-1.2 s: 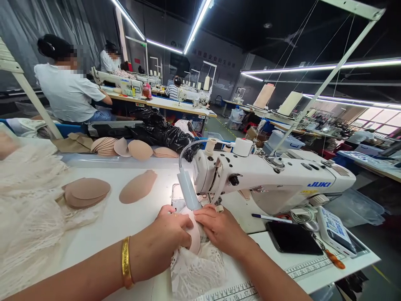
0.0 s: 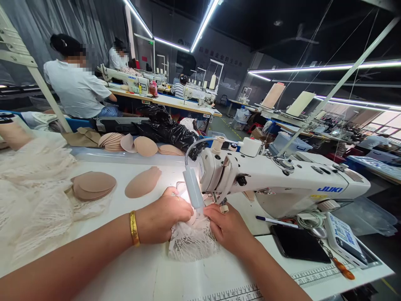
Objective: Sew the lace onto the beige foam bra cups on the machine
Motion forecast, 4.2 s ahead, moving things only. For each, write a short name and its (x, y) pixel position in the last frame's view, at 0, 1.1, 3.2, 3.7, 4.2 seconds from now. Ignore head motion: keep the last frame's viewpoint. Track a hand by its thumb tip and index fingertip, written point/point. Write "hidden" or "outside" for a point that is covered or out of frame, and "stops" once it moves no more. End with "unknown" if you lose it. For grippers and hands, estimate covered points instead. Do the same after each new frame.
beige foam bra cup with cream lace: (190, 219) (187, 214) (188, 208) stops
left hand: (167, 227)/(174, 228) (183, 236)/(179, 224) unknown
right hand: (215, 218)/(203, 216) (204, 219)/(198, 224) (211, 210)/(208, 209) stops

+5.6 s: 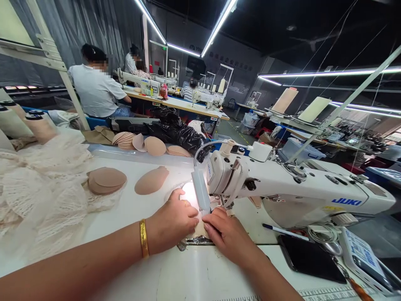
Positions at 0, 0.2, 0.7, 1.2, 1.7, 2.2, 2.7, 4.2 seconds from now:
beige foam bra cup with cream lace: (189, 197) (189, 193) (187, 189) stops
cream lace piece: hidden hidden hidden (67, 267) (134, 275) outside (148, 292) (160, 210)
beige foam bra cup: (107, 177) (107, 177) (107, 177) (107, 177) (107, 177) (107, 177) (111, 181) (158, 198)
left hand: (190, 218)/(186, 228) (190, 214)/(188, 222) (179, 262)/(178, 247) (71, 251)/(76, 262) (80, 270)/(115, 235) outside (110, 190)/(117, 180) (138, 216)/(133, 229)
right hand: (208, 224)/(202, 226) (208, 221)/(201, 218) (221, 224)/(211, 217) (180, 271)/(171, 269) (128, 298)/(133, 260) outside/(161, 262) (169, 237)/(173, 230) (189, 230)/(177, 227)

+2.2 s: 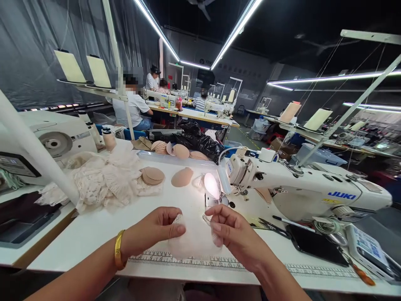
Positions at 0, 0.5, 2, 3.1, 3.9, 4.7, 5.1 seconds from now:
cream lace piece: (195, 237) (195, 239) (204, 186) (195, 192) (197, 187) (199, 182) (197, 183)
beige foam bra cup: (152, 175) (155, 175) (196, 184) hidden hidden hidden hidden
left hand: (190, 225)/(182, 233) (161, 179)/(163, 174) (191, 189)/(190, 195) (214, 205)/(215, 210) (217, 202)/(219, 206) (216, 199)/(217, 200) (208, 193)/(213, 198)
right hand: (211, 222)/(207, 215) (206, 208)/(205, 208) (222, 198)/(217, 194) (230, 210)/(221, 214) (227, 208)/(221, 206) stops

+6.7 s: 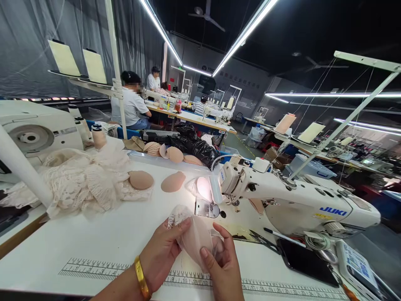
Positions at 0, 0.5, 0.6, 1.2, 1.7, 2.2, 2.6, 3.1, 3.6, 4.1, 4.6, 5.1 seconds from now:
cream lace piece: (191, 236) (193, 234) (195, 236) (207, 251) (207, 239) (208, 236) (208, 237) (211, 228) (210, 221) (214, 217) (213, 214) (206, 208)
beige foam bra cup: (199, 240) (200, 238) (201, 239) (209, 240) (208, 221) (210, 218) (210, 218) (211, 214) (209, 204) (206, 197) (204, 194) (201, 185)
left hand: (192, 215)/(192, 216) (196, 214)/(197, 218) (197, 215)/(200, 220) (198, 256)/(194, 265) (197, 230)/(198, 238) (201, 228)/(199, 234) (200, 230)/(200, 236) (196, 217)/(198, 223) (193, 212)/(197, 218) (203, 207)/(201, 217) (205, 215)/(202, 220) (198, 231)/(205, 227)
right hand: (205, 244)/(213, 225) (208, 243)/(215, 224) (208, 243)/(215, 224) (216, 229)/(210, 228) (224, 217)/(214, 221) (224, 215)/(213, 216) (224, 216)/(214, 216) (226, 218)/(216, 215) (222, 225)/(216, 231) (229, 219)/(220, 216) (229, 214)/(221, 212) (223, 218)/(215, 219)

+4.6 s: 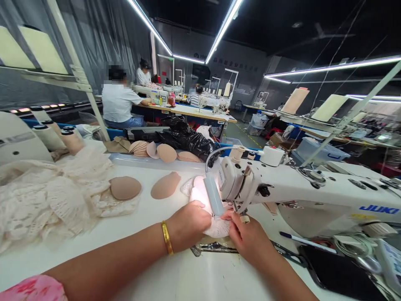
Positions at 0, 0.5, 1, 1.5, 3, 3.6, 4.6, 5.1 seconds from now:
cream lace piece: (213, 224) (205, 217) (211, 230) (212, 225) (206, 213) (201, 195) (184, 204) (186, 201)
beige foam bra cup: (200, 199) (196, 188) (210, 228) (210, 223) (204, 206) (199, 191) (199, 195) (199, 190)
left hand: (204, 226)/(200, 233) (195, 250)/(204, 244) (195, 223)/(205, 231) (194, 219)/(201, 228) (201, 235)/(204, 243) (203, 211)/(203, 217) (202, 219)/(204, 229) (207, 223)/(205, 223)
right hand: (233, 222)/(223, 219) (227, 227)/(216, 229) (228, 226)/(214, 220) (226, 223)/(213, 209) (227, 235)/(222, 241) (224, 227)/(217, 227) (224, 227)/(216, 225) (223, 226)/(216, 223)

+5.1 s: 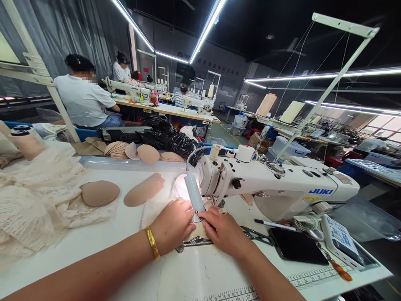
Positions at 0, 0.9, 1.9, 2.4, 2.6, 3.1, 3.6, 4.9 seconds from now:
black scissors: (257, 236) (257, 236) (257, 236) (250, 232) (212, 252) (225, 242) (251, 241) (251, 241)
sheer pale mesh piece: hidden hidden hidden hidden hidden (158, 256) (173, 262) (165, 271)
right hand: (206, 222)/(199, 220) outside outside (250, 230)/(246, 236) (222, 256)/(217, 253) (219, 240)/(219, 244) (187, 258)/(190, 265) (188, 245)/(187, 244)

